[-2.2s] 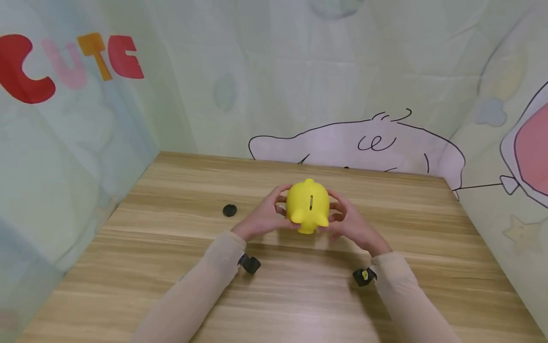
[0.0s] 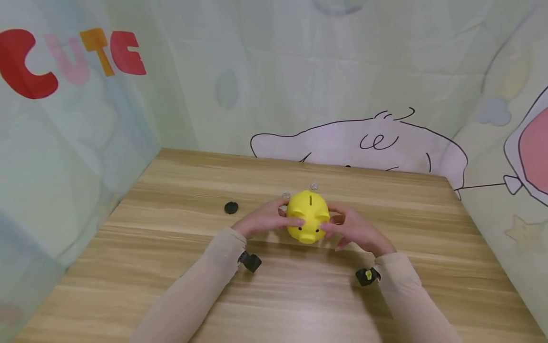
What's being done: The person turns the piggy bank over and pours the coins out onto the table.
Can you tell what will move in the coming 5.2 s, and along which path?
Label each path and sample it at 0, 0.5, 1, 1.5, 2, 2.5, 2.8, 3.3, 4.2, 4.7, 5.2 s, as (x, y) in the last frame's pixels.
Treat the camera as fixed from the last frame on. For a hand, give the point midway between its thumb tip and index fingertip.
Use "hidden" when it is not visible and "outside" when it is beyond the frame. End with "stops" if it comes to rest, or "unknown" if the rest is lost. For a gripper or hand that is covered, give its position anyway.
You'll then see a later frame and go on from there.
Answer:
yellow piggy bank: (307, 215) (310, 205) (311, 210) (310, 210) (309, 209) (308, 202) (309, 202) (310, 211) (307, 208) (306, 208) (309, 199)
right hand: (310, 214) (312, 208) (315, 211) (314, 212) (312, 210) (311, 205) (310, 205) (315, 209) (309, 208) (309, 210) (311, 201)

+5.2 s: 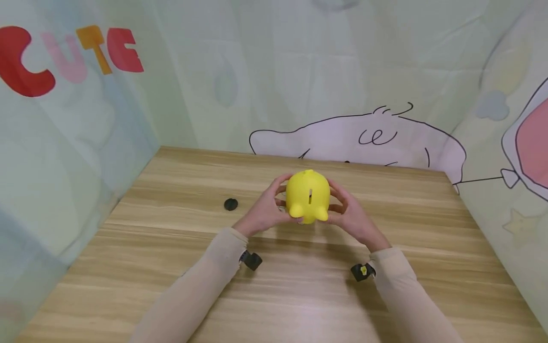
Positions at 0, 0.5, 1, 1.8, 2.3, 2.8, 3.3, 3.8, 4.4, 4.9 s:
yellow piggy bank: (307, 195) (305, 207) (306, 207) (307, 208) (305, 195) (305, 197) (309, 202) (309, 208) (306, 206) (307, 195)

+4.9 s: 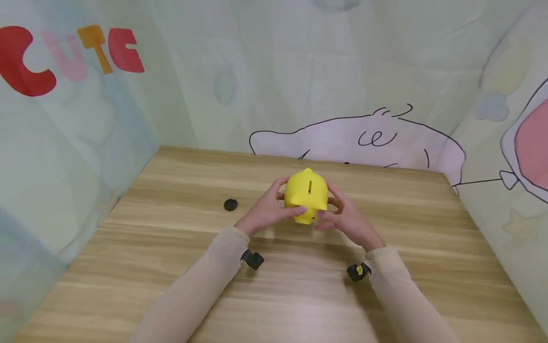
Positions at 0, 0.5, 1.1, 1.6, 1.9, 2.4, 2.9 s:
yellow piggy bank: (307, 195) (308, 206) (309, 210) (309, 204) (307, 206) (307, 203) (308, 200)
left hand: (289, 190) (289, 202) (285, 207) (286, 198) stops
right hand: (309, 196) (308, 204) (312, 207) (311, 202) stops

